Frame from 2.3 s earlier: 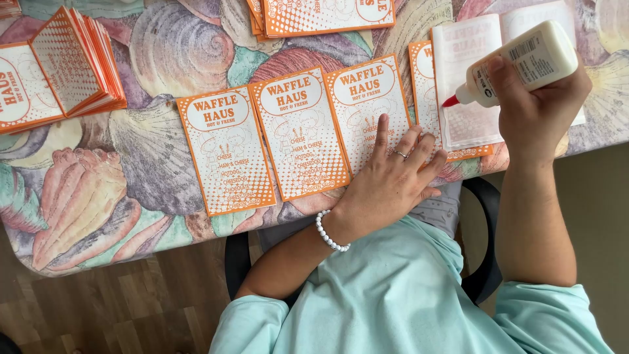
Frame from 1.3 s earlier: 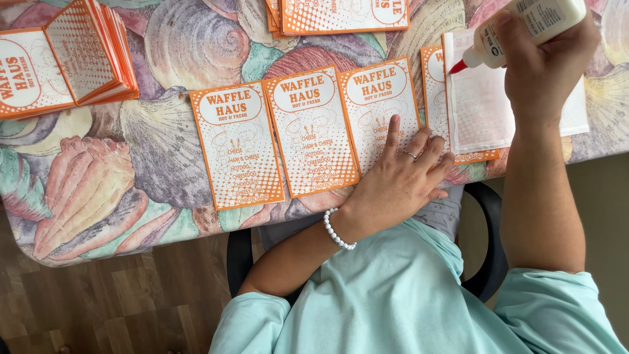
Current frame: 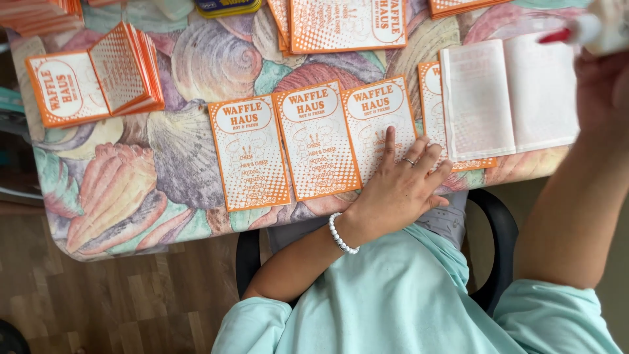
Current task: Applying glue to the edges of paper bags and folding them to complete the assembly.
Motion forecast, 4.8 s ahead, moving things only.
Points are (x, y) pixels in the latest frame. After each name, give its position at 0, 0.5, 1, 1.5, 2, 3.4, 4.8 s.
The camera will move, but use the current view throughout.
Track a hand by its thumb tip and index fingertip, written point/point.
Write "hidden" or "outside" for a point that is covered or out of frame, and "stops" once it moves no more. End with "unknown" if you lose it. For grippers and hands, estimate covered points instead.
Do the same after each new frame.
white glue bottle with red tip: (611, 26) outside outside stops
orange and white Waffle Haus paper bag: (509, 95) (509, 95) (509, 95) (515, 98) outside (530, 218) (520, 213)
left hand: (447, 202)/(447, 162) (414, 160)/(418, 153) (511, 61)/(555, 31) (499, 64)/(515, 36) (557, 110)/outside (511, 211)/(509, 197) (522, 226)/(525, 220)
right hand: (624, 35)/(611, 17) outside outside outside outside (560, 233)/outside (543, 231)/(545, 202)

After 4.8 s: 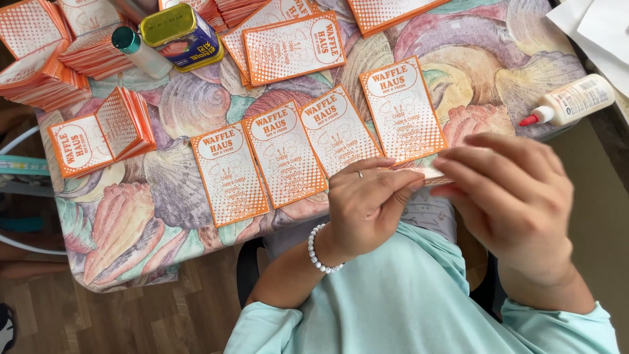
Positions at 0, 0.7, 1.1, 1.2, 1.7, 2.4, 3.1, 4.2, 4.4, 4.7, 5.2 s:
orange and white Waffle Haus paper bag: (430, 177) (429, 192) (413, 181) (418, 179) (407, 161) (437, 161) (442, 173) (426, 173) (407, 169) (417, 171) (417, 177)
left hand: (417, 183)/(422, 178) (408, 175)/(410, 172) (381, 161)/(384, 161) (384, 168)/(385, 162) (346, 163)/(348, 150) (366, 145)/(367, 143) (359, 158)/(360, 155) (373, 166)/(372, 163) (334, 155)/(335, 153) (337, 160)/(335, 157) (336, 174)/(333, 172)
right hand: (436, 184)/(437, 161) (476, 162)/(469, 159) (447, 160)/(482, 110) (450, 156)/(492, 98) (448, 173)/(483, 104) (498, 148)/(537, 106) (517, 151)/(565, 112) (478, 146)/(479, 151) (552, 122)/(548, 124) (497, 187)/(535, 105) (484, 153)/(546, 108)

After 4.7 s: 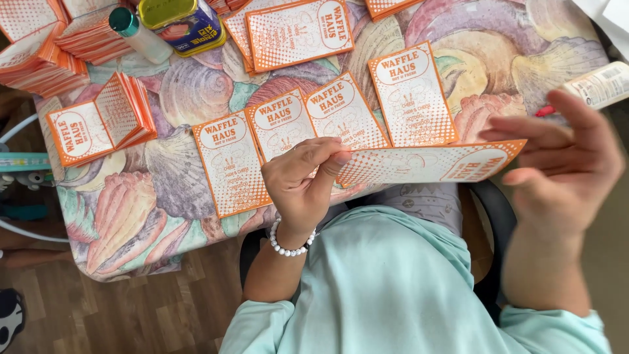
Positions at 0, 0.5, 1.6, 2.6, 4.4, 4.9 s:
orange and white Waffle Haus paper bag: (429, 163) (428, 169) (423, 158) (421, 178) (389, 163) (399, 166)
left hand: (345, 151)/(343, 148) (344, 166)/(341, 164) (376, 155)/(374, 155) (369, 177)/(364, 183) (334, 160)/(330, 164) (364, 156)/(353, 169)
right hand: (513, 181)/(558, 94) (499, 145)/(570, 98) (472, 160)/(493, 110) (491, 149)/(494, 142) unknown

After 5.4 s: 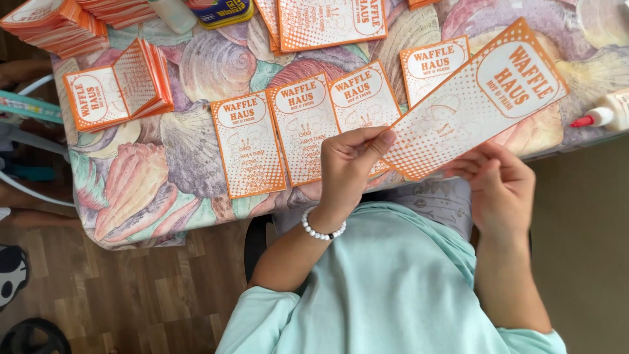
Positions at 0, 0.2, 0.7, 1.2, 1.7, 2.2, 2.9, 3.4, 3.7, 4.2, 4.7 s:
orange and white Waffle Haus paper bag: (472, 103) (489, 106) (531, 73) (526, 79) stops
orange and white Waffle Haus paper bag: (434, 74) (434, 74) (434, 74) (434, 74) (434, 74) (453, 83) (432, 74) stops
left hand: (392, 136)/(392, 129) (400, 142)/(401, 133) (395, 139)/(396, 155) (446, 157)/(468, 104) (414, 130)/(440, 55) (480, 116)/(500, 88) (495, 117)/(513, 84) (494, 90)/(506, 63) (487, 85)/(495, 55) (495, 86)/(496, 54) (491, 78)/(483, 39)
right hand: (491, 158)/(474, 141) (491, 143)/(487, 143) (567, 55)/(580, 46) (518, 132)/(488, 157) (416, 210)/(423, 148) (519, 148)/(522, 122) (493, 162)/(505, 135) (487, 160)/(503, 136) (490, 154)/(501, 136) stops

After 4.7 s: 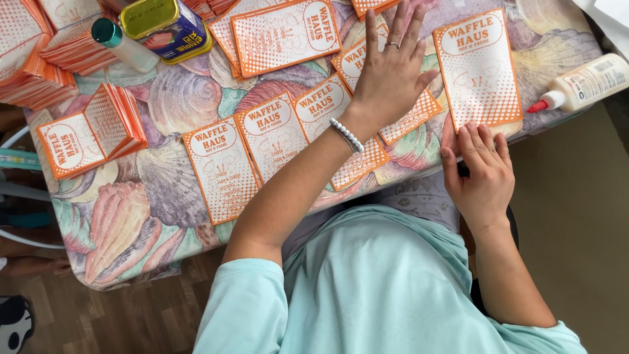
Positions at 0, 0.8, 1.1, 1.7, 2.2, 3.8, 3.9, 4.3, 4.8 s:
white glue bottle with red tip: (586, 83) (586, 83) (586, 83) (586, 83) (586, 83) (586, 83) (586, 83) (567, 114) (540, 157)
orange and white Waffle Haus paper bag: (478, 70) (478, 70) (473, 65) (453, 71) stops
orange and white Waffle Haus paper bag: (386, 82) (386, 82) (386, 82) (386, 82) (389, 80) (401, 105) stops
left hand: (442, 75)/(429, 39) (450, 106)/(452, 74) (426, 67)/(417, 74) (425, 148)/(395, 143) (407, 143)/(395, 124) (367, 202)/(365, 169) (368, 203)/(367, 169) (366, 202)/(367, 171) (361, 202)/(367, 174)
right hand: (448, 147)/(461, 130) (449, 146)/(461, 130) (457, 135)/(460, 126) (428, 113)/(442, 103) (442, 110)/(441, 109) unknown

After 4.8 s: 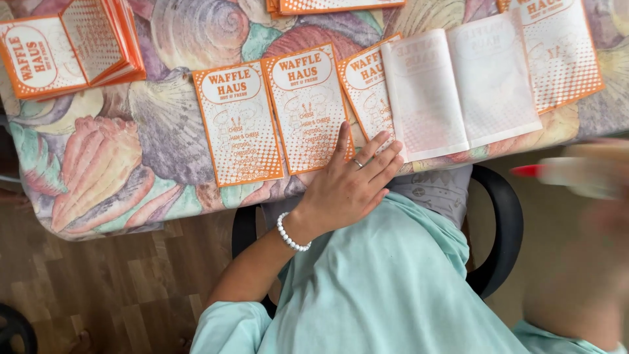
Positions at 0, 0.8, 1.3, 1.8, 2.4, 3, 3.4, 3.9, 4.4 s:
white glue bottle with red tip: (590, 171) (472, 143) (470, 145) (489, 145) (519, 142) (558, 138) (572, 134) (585, 127) (563, 133)
left hand: (389, 186)/(403, 158) (378, 180)/(401, 165) stops
right hand: (596, 158)/(601, 144) (454, 136)/(464, 149) (453, 137)/(464, 157) (472, 136)/(488, 169) (504, 137)/(546, 163) (552, 122)/(559, 120) (585, 119)/(593, 115) (598, 125)/(593, 132) (546, 121)/(587, 108)

